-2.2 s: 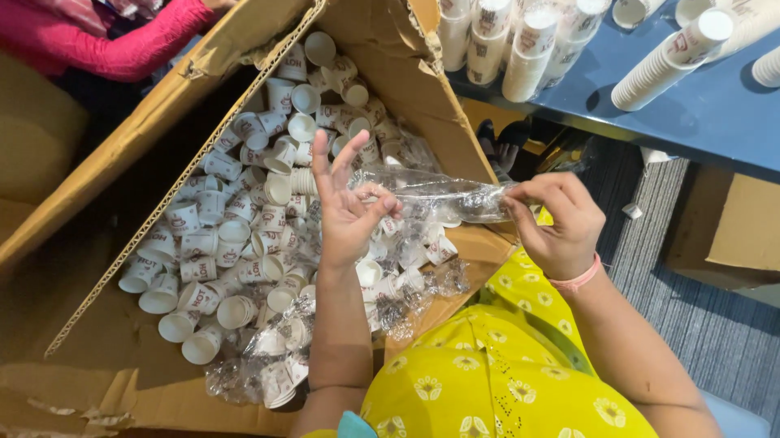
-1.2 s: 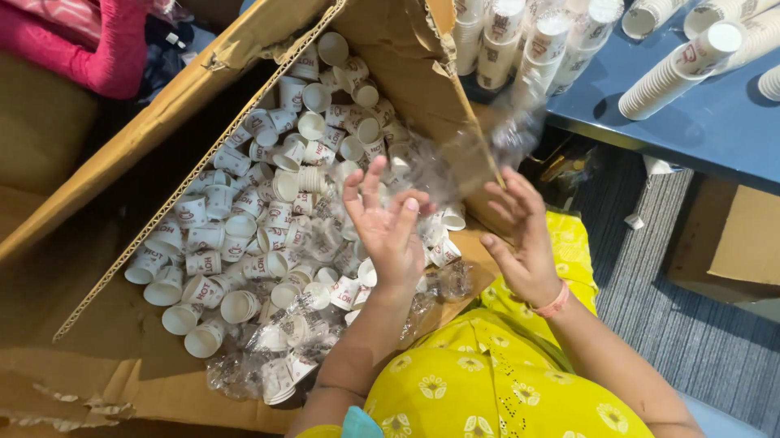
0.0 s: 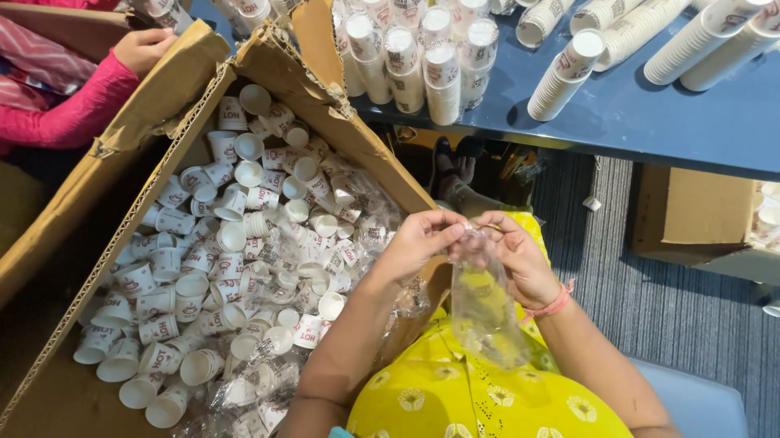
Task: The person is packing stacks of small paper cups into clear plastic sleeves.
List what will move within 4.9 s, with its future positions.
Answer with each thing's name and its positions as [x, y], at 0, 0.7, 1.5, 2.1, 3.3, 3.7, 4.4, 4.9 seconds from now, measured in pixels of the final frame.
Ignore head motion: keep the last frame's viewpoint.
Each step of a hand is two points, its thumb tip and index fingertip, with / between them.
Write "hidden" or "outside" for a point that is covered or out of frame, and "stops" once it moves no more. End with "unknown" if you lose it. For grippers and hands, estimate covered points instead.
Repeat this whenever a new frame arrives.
clear plastic sleeve: [484, 298] [567, 34] [624, 4] [598, 20] [571, 37] [565, 43] [572, 53] [577, 105]
stack of white paper cups: [564, 75] [564, 75] [565, 66] [562, 62] [560, 57] [558, 58] [568, 59] [560, 107]
left hand: [461, 230]/[468, 229] [558, 32]/[562, 21] [552, 37]/[550, 50] [541, 45]/[550, 54] [525, 69]/[525, 75] [526, 69]/[524, 74] [530, 71]/[528, 72] [526, 75]/[526, 78]
right hand: [489, 242]/[482, 225] [606, 21]/[601, 9] [587, 35]/[580, 37] [578, 59]/[578, 46] [563, 71]/[558, 70] [563, 71]/[558, 70] [566, 75]/[564, 69] [560, 87]/[568, 75]

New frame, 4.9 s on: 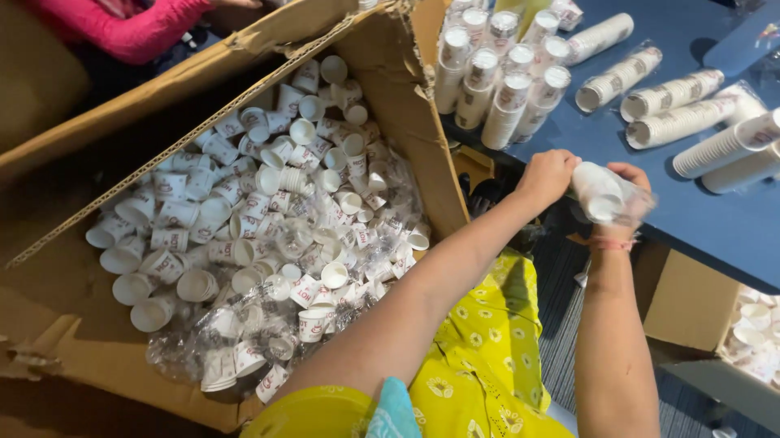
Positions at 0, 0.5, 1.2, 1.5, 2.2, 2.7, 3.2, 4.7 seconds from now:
clear plastic sleeve: [612, 197] [496, 293] [479, 216] [455, 233] [473, 215] [536, 263] [555, 270] [628, 285]
stack of white paper cups: [600, 192] [511, 286] [486, 228] [465, 243] [475, 229] [527, 269] [547, 270] [624, 283]
left hand: [574, 158]/[571, 161] [550, 246]/[553, 249] [508, 269]/[519, 252] [483, 260]/[504, 246] [493, 263]/[497, 241] [525, 304]/[525, 279] [532, 314]/[532, 300] [525, 288]/[527, 297]
right hand: [601, 176]/[611, 169] [569, 277]/[578, 273] [526, 279]/[523, 267] [502, 290]/[514, 291] [455, 308]/[467, 264] [464, 300]/[478, 275] [475, 314]/[480, 303] [632, 307]/[629, 295]

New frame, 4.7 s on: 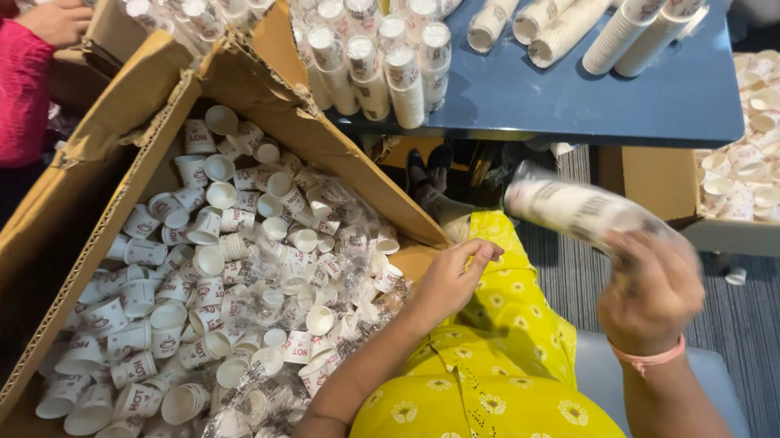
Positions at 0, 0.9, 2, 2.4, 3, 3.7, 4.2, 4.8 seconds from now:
clear plastic sleeve: [583, 213] [530, 299] [485, 275] [475, 262] [474, 221] [502, 64] [471, 54] [453, 52]
stack of white paper cups: [579, 213] [530, 299] [485, 275] [475, 262] [474, 221] [502, 66] [471, 55] [453, 53]
left hand: [489, 249]/[496, 254] [507, 264]/[496, 221] [499, 293]/[490, 243] [492, 288]/[483, 230] [428, 259]/[448, 201] [407, 230]/[388, 199] [405, 225]/[401, 206] [389, 222]/[389, 208]
right hand: [595, 235]/[588, 223] [542, 247]/[535, 233] [468, 301]/[479, 245] [473, 286]/[485, 256] [511, 221]/[500, 206] [476, 104]/[508, 78] [462, 108]/[476, 69] [533, 80]/[557, 29]

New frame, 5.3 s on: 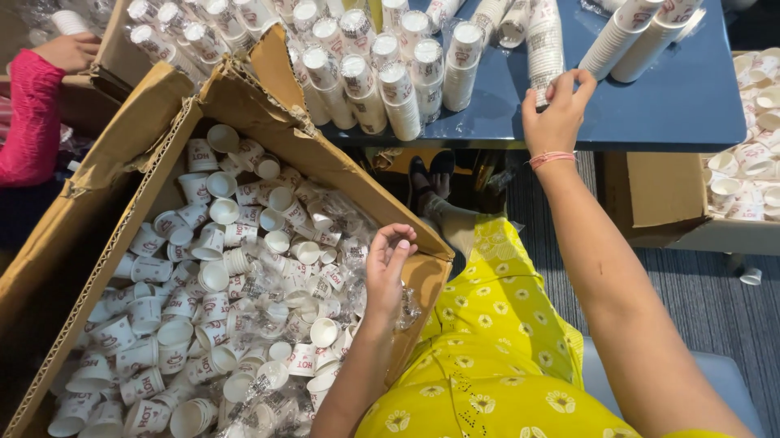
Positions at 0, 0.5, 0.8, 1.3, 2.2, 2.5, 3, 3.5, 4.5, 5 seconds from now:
plastic-wrapped cup stack: [545, 49] [580, 92] [532, 65] [497, 43] [484, 44] [484, 44] [484, 44] [484, 44] [484, 44] hidden
stack of white paper cups: [615, 36] [615, 36] [615, 36] [615, 36] [615, 36] [615, 36] [615, 36] [626, 24] [524, 78] [488, 104]
left hand: [405, 242]/[406, 230] [405, 243]/[407, 232] [406, 245]/[408, 234] [402, 244]/[406, 232] [389, 242]/[391, 231] [390, 242]/[393, 233] [391, 242]/[393, 231] [390, 245]/[393, 234] [370, 257]/[366, 244] [253, 285]/[208, 272]
right hand: [532, 95]/[554, 82] [540, 129]/[590, 108] [498, 111]/[531, 78] [488, 97]/[501, 68] [505, 56]/[526, 45] [514, 58]/[542, 48] [505, 75]/[526, 40] [561, 61]/[589, 15] [511, 113]/[530, 69] unknown

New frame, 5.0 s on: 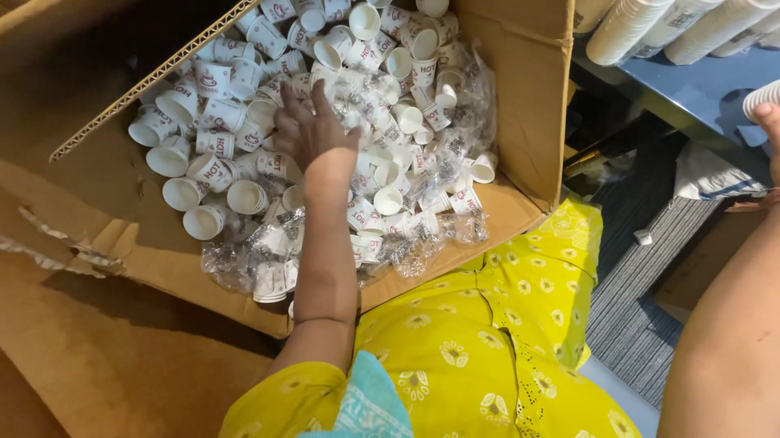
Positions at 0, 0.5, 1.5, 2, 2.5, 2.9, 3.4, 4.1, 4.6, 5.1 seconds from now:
stack of white paper cups: outside [774, 116] stops
crumpled clear plastic sleeve: [360, 103] [521, 193] [574, 228] outside [672, 241] stops
clear plastic sleeve: hidden hidden hidden hidden [470, 152] [462, 158] [493, 168] [569, 193] [525, 170] [529, 155]
left hand: [359, 126]/[331, 83] [456, 194]/[464, 162] [489, 257]/[524, 164] [500, 212]/[506, 153] [461, 220]/[474, 166] [454, 170]/[458, 153] [476, 178]/[488, 128] [559, 229]/[553, 157] [490, 154]/[482, 157] [486, 160]/[483, 171]

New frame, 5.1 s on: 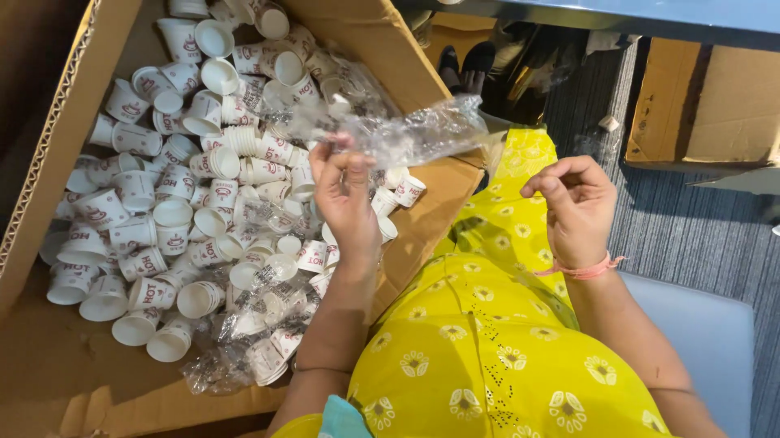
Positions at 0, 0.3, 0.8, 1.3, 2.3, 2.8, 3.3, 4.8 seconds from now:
clear plastic sleeve: [402, 134] [513, 246] [505, 234] [595, 75] outside outside outside outside
left hand: [367, 159]/[374, 168] [469, 183]/[483, 198] [545, 170]/[546, 199] [605, 55]/[614, 68] outside outside outside outside
right hand: [542, 180]/[546, 176] [534, 185]/[514, 144] [592, 176]/[577, 133] [653, 86]/[658, 58] outside outside outside [609, 52]/[611, 24]

